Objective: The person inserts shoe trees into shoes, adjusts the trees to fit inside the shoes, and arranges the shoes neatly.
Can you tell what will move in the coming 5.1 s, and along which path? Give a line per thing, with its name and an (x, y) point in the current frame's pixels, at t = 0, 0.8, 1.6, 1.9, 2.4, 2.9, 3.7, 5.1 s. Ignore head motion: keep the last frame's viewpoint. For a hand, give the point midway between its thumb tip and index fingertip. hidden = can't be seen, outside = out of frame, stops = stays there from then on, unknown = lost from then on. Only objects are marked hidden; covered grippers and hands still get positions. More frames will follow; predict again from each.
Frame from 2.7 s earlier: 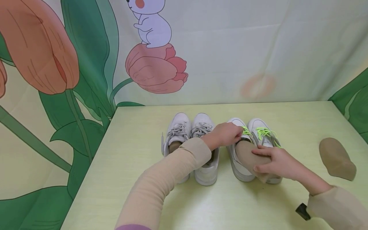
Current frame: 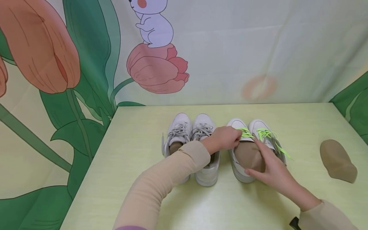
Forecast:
brown shoe tree: (249, 156) (246, 154) (245, 153) (244, 152) (242, 151) (245, 152) stops
right hand: (238, 150) (240, 148) (236, 145) (236, 144) (232, 143) (233, 143) stops

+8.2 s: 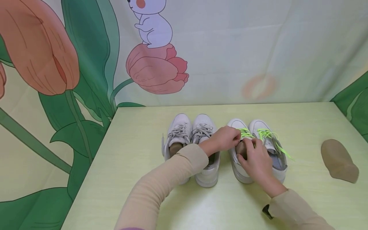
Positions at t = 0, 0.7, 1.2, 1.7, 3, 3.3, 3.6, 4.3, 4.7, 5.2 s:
right hand: (231, 144) (233, 144) (234, 145) (233, 145) (234, 143) (241, 141) (244, 138) (240, 136) (236, 142) (233, 141)

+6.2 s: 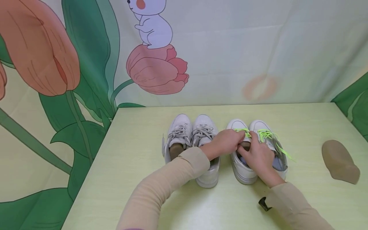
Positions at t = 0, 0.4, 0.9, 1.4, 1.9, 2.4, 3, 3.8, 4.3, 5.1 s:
right hand: (233, 136) (234, 137) (249, 137) (273, 135) (290, 134) (301, 137) (311, 142) (312, 147) stops

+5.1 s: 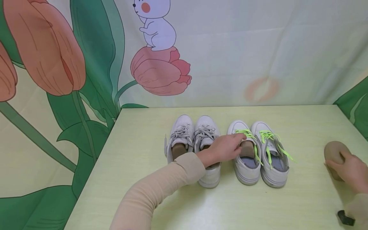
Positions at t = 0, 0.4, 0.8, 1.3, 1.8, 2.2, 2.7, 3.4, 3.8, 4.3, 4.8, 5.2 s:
left hand: (233, 139) (235, 137) (240, 135) (243, 134) (244, 131) (249, 131) (256, 131) (261, 131) (264, 135) (267, 138) (268, 141) (267, 142)

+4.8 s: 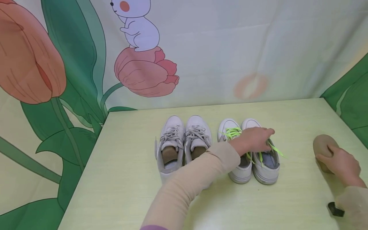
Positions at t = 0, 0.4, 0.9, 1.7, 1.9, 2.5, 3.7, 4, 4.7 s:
left hand: (258, 138) (258, 139) (256, 140) (254, 140) (254, 139) (253, 139) (251, 142) (255, 140) (252, 137)

